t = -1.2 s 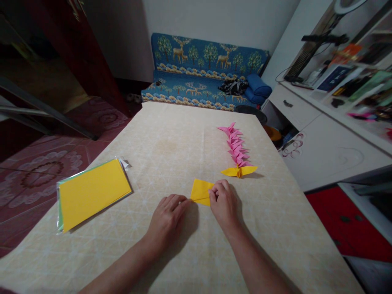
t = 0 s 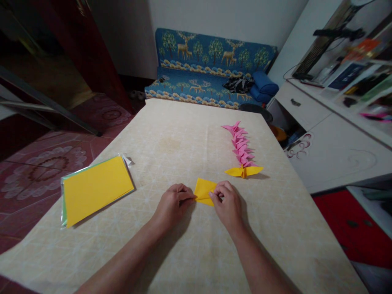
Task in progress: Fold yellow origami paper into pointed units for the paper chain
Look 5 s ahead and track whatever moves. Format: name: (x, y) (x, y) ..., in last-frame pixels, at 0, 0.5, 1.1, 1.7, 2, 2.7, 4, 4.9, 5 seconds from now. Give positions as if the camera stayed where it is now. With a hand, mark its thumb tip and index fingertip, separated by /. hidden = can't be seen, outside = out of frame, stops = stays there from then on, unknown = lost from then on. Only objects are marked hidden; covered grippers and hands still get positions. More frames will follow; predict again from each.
folded yellow paper square: (206, 192) (206, 192) (206, 192) (207, 192) (206, 191) (207, 192) (195, 210) (192, 210) (192, 210)
left hand: (193, 200)/(198, 198) (194, 199)/(198, 198) (194, 198)/(198, 199) (199, 197)/(195, 198) (199, 197)/(196, 197) (193, 197)/(197, 197) (196, 199)/(199, 194) (199, 236)/(202, 210) (193, 228)/(201, 212)
right hand: (213, 193)/(216, 198) (213, 193)/(216, 198) (214, 193)/(216, 198) (218, 188)/(219, 192) (215, 200)/(212, 189) (212, 191)/(213, 175) (214, 205)/(204, 202) (207, 206)/(207, 210) (208, 207)/(207, 210)

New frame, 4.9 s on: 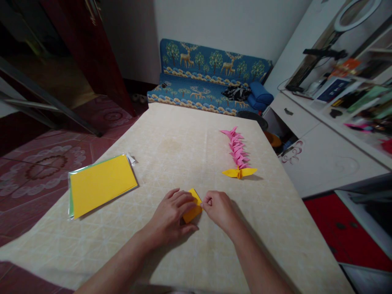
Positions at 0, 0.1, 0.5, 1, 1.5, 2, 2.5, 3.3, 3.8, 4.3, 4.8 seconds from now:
left hand: (198, 229)/(201, 205) (193, 222)/(200, 207) (186, 217)/(196, 210) (187, 212)/(191, 209) (186, 209)/(187, 211) (187, 208)/(187, 211) (187, 207)/(189, 203) (185, 205)/(188, 204) stops
right hand: (205, 203)/(205, 206) (206, 204)/(205, 207) (208, 212)/(202, 209) (207, 211)/(202, 211) (208, 212)/(205, 211) (208, 211)/(205, 211) (208, 211)/(204, 211) (206, 209)/(205, 212) (205, 209)/(205, 212) (206, 208)/(205, 209) (203, 208)/(194, 201)

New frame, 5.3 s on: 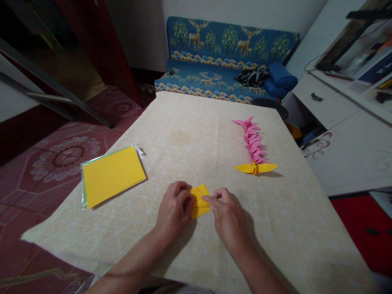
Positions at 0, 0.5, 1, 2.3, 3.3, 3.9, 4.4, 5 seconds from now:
folded yellow paper square: (200, 201) (202, 198) (203, 186) (202, 186) (202, 186) (205, 187) (205, 187) (208, 187)
left hand: (192, 199)/(194, 199) (194, 194)/(196, 196) (198, 190)/(198, 187) (197, 187)/(198, 188) (201, 188)/(209, 185) (200, 186)/(206, 185) (201, 186)/(205, 186) (208, 184)/(206, 185)
right hand: (215, 204)/(204, 198) (217, 200)/(213, 195) (216, 191)/(209, 187) (206, 187)/(207, 188) (212, 187)/(207, 185) (221, 190)/(222, 189) (222, 192)/(221, 189) (223, 193)/(220, 188)

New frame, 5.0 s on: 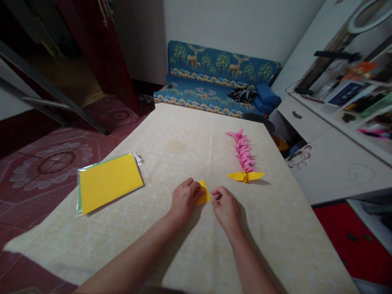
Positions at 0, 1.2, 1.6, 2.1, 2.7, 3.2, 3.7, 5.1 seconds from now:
folded yellow paper square: (203, 194) (197, 185) (204, 173) (211, 179) (210, 181) (209, 183) stops
left hand: (202, 191)/(200, 192) (185, 176)/(185, 170) (201, 174)/(203, 182) (211, 177)/(208, 185) (214, 182)/(207, 189) (214, 183)/(209, 189) (213, 181)/(209, 187) (208, 177)/(206, 185)
right hand: (217, 200)/(214, 195) (204, 192)/(207, 193) (203, 182)/(202, 182) (216, 177)/(216, 183) (216, 180)/(219, 169) (218, 180)/(217, 172) (215, 181)/(214, 176) (216, 181)/(211, 179)

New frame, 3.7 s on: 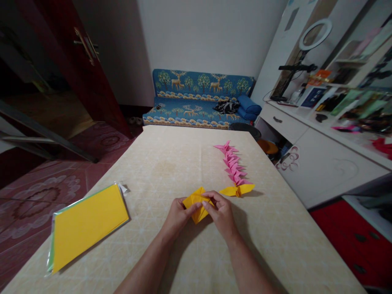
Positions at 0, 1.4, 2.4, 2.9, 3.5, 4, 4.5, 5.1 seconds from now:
left hand: (202, 204)/(199, 210) (197, 199)/(196, 208) (195, 197)/(196, 209) (200, 202)/(199, 207) (200, 202)/(200, 204) (199, 202)/(198, 205) (193, 197)/(192, 206) (201, 203)/(196, 201)
right hand: (205, 202)/(203, 197) (207, 202)/(200, 200) (206, 206)/(197, 204) (205, 205)/(204, 196) (206, 199)/(205, 198) (203, 202)/(203, 203) (201, 203)/(200, 204) (203, 201)/(204, 204)

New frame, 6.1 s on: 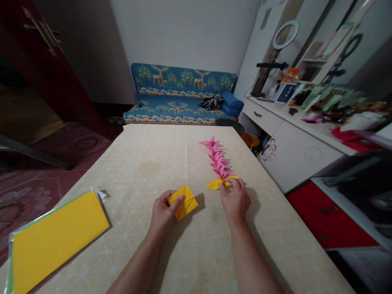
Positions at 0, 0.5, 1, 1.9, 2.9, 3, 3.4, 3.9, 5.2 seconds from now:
folded yellow paper square: (183, 203) (183, 202) (184, 202) (184, 202) (184, 202) (184, 202) (184, 202) (183, 205) (186, 194)
left hand: (183, 197)/(181, 197) (183, 197)/(181, 197) (183, 197)/(182, 198) (184, 197)/(182, 198) (184, 197)/(182, 198) (183, 197)/(182, 198) (184, 198)/(182, 198) (184, 198)/(182, 199) (183, 196)/(176, 185)
right hand: (224, 184)/(226, 180) (229, 185)/(228, 184) (231, 184)/(231, 183) (229, 184)/(228, 180) (236, 182)/(240, 178) (239, 183)/(242, 179) (185, 198)/(189, 189) (187, 199)/(188, 200) (193, 193)/(195, 195)

